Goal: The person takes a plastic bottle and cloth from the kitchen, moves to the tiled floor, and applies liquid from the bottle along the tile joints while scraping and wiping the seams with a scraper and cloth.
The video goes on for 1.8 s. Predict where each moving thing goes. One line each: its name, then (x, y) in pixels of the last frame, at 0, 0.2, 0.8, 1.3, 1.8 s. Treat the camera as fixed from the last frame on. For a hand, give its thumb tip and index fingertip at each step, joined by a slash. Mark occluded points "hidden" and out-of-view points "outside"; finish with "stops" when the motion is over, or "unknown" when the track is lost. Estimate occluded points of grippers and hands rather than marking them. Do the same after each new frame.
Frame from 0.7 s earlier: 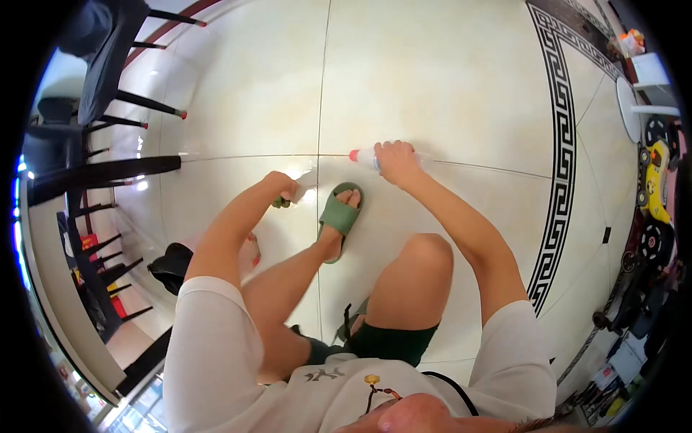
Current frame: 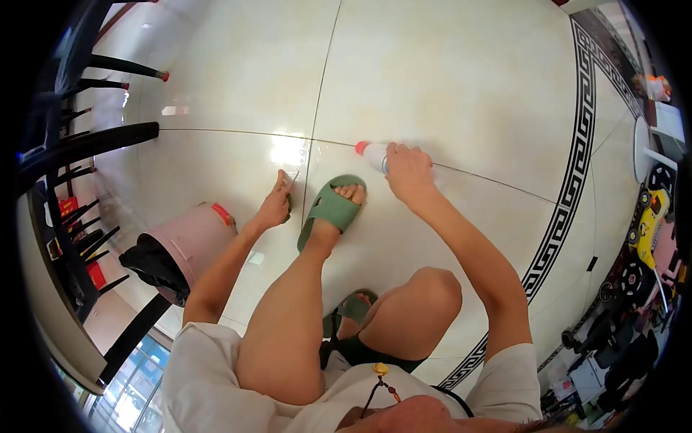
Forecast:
plastic bottle with red cap: (387, 159) (411, 166) (455, 182) (487, 198) (501, 206)
right hand: (396, 174)/(399, 153) (420, 185)/(423, 162) (461, 204)/(471, 179) (485, 216)/(503, 197) (493, 222)/(514, 212)

